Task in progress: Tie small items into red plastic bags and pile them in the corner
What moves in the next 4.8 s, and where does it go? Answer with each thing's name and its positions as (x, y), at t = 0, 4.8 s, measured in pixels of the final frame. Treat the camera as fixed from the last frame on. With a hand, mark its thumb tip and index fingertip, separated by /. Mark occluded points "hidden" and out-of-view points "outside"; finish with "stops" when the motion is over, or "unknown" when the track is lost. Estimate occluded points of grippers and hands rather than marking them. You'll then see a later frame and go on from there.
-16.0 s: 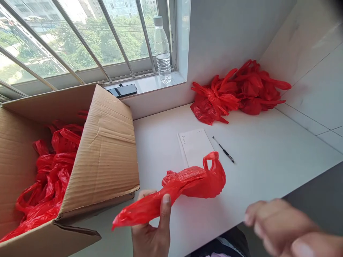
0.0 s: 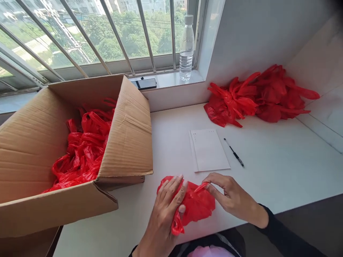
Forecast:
red plastic bag: (192, 202) (69, 123)
left hand: (178, 206)/(185, 184) (180, 176)/(179, 166)
right hand: (206, 183)/(205, 192) (221, 133)/(220, 130)

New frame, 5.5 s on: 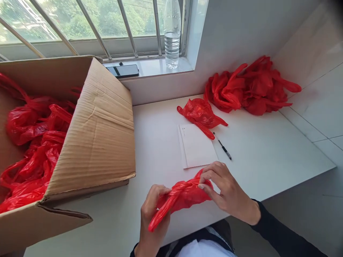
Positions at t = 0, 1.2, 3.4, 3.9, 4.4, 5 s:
left hand: (168, 196)/(171, 196) (145, 199)/(147, 196) (163, 191)/(161, 204) (163, 185)/(166, 202) (163, 187)/(163, 202) (169, 186)/(177, 189)
right hand: (203, 183)/(203, 186) (222, 174)/(223, 178) (183, 199)/(184, 200) unknown

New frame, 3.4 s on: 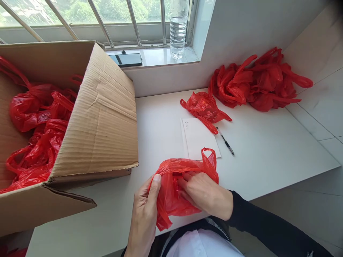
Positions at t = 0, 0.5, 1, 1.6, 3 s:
left hand: (165, 180)/(163, 192) (166, 174)/(168, 191) (165, 176)/(165, 191) (172, 175)/(179, 178) (165, 175)/(171, 172)

